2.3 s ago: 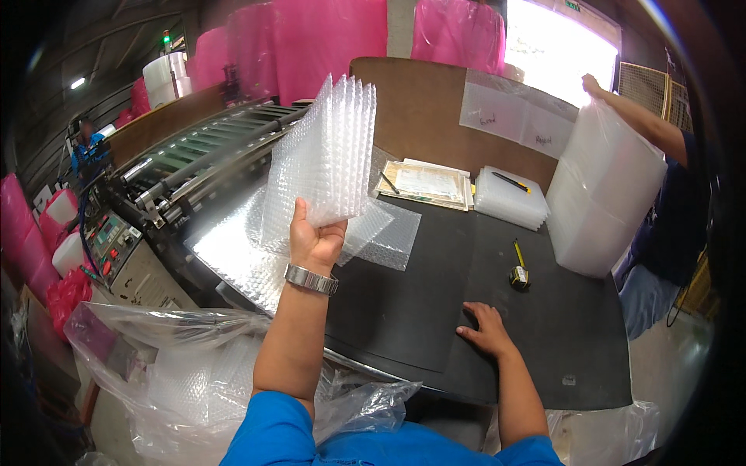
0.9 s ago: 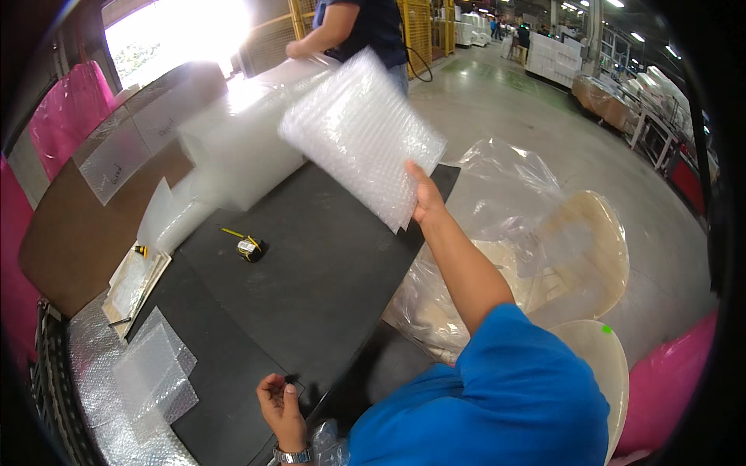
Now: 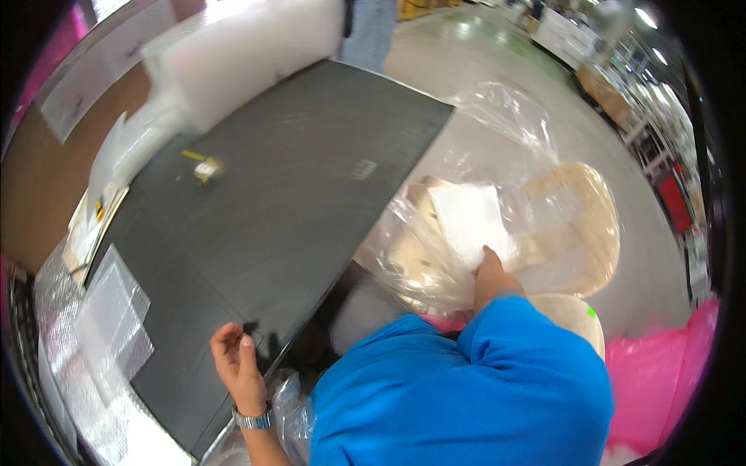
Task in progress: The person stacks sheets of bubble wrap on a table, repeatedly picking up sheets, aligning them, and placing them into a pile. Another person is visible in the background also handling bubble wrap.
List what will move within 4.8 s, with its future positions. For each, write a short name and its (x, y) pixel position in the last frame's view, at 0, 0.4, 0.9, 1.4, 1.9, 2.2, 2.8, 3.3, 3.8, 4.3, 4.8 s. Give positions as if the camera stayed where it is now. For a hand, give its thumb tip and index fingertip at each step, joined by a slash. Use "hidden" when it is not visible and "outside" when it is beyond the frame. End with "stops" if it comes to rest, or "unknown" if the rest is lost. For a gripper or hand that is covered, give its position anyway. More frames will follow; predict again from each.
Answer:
stack of bubble wrap sheets: (469, 221) (279, 321) hidden hidden hidden hidden hidden hidden hidden hidden hidden
left hand: (246, 339)/(233, 324) (226, 442)/(213, 396) outside (118, 465)/(110, 421) unknown
right hand: (484, 247)/(491, 257) (482, 174)/(506, 165) (209, 265)/(195, 233) (154, 258)/(155, 232) (162, 267)/(157, 247) unknown

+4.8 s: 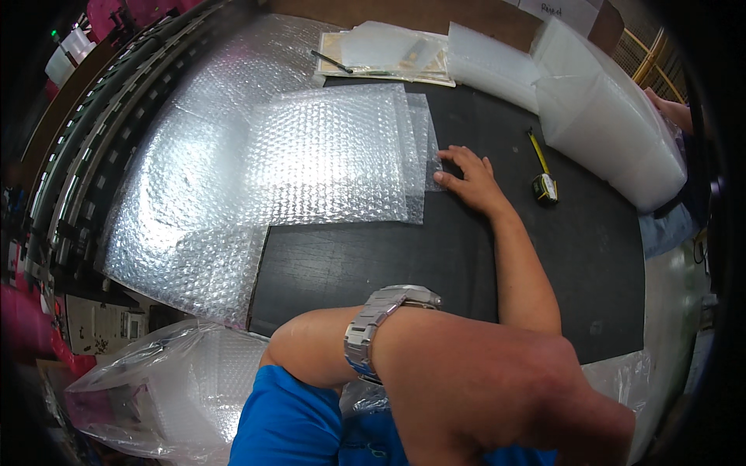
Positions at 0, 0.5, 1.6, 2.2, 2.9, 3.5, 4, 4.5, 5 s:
stack of bubble wrap sheets: (338, 155) (338, 155) (338, 155) (316, 161) (318, 166) (302, 171) (304, 171) (304, 166) (382, 185)
left hand: outside (563, 387)/(567, 383) (294, 349)/(293, 334) (295, 352)/(293, 340) (287, 348)/(289, 353) (283, 348)/(284, 353) (204, 283)/(204, 265) (203, 128)/(180, 114) (331, 189)/(301, 149)

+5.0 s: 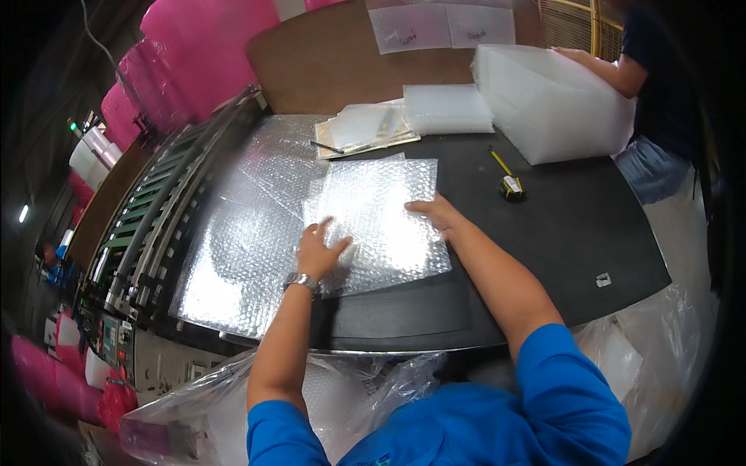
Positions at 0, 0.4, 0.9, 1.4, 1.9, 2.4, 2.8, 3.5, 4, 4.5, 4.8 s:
stack of bubble wrap sheets: (375, 224) (400, 217) (425, 226) (428, 187) (423, 248) (388, 219) (233, 202) (217, 218) (228, 235) (237, 217) (238, 216)
left hand: (346, 239)/(319, 217) (356, 247)/(320, 219) (364, 280)/(350, 254) (368, 266)/(257, 223) (403, 278)/(373, 245) (373, 274)/(344, 253) (267, 273)/(222, 279) (248, 289)/(203, 301) (228, 288)/(217, 281) (221, 279)/(241, 258) (221, 279)/(242, 258)
right hand: (406, 206)/(407, 192) (464, 227)/(461, 186) (496, 251)/(492, 186) (499, 211)/(489, 160) (471, 230)/(449, 138) (466, 222)/(467, 178) (442, 269)/(437, 241) (445, 270)/(440, 246) unknown

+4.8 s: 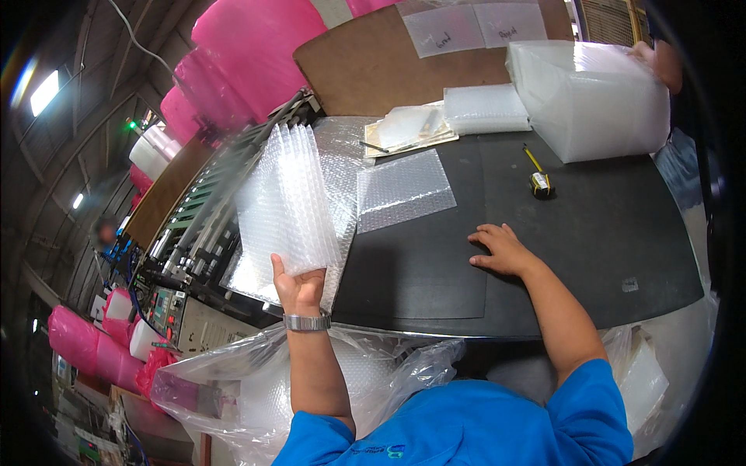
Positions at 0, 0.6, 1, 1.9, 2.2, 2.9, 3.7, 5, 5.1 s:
stack of bubble wrap sheets: (289, 202) (412, 205) (513, 251) (295, 396) (308, 413) (284, 366) stops
few overlapping bubble wrap sheets: (403, 190) (403, 190) (403, 190) (403, 190) (403, 190) (403, 190) (403, 190) (380, 200) (380, 202)
left hand: (269, 253)/(290, 237) (343, 303)/(350, 268) (328, 297)/(299, 274) (267, 365)/(271, 364) (263, 410)/(252, 415) (267, 415)/(283, 418) (287, 403)/(315, 417) (376, 282)/(369, 267) (373, 279)/(368, 268)
right hand: (474, 262)/(473, 240) (498, 257)/(464, 244) (602, 288)/(578, 269) (694, 293)/(707, 291) (521, 236)/(518, 218) (461, 256)/(458, 244) unknown

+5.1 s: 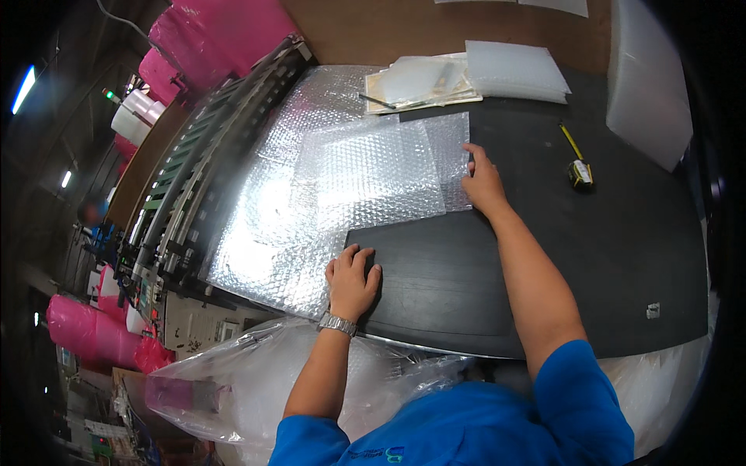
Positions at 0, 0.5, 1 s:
left hand: (376, 269)/(369, 254) (363, 263)/(362, 265) (365, 265)/(361, 270)
right hand: (466, 181)/(468, 147) (455, 163)/(455, 154) (454, 166)/(454, 155)

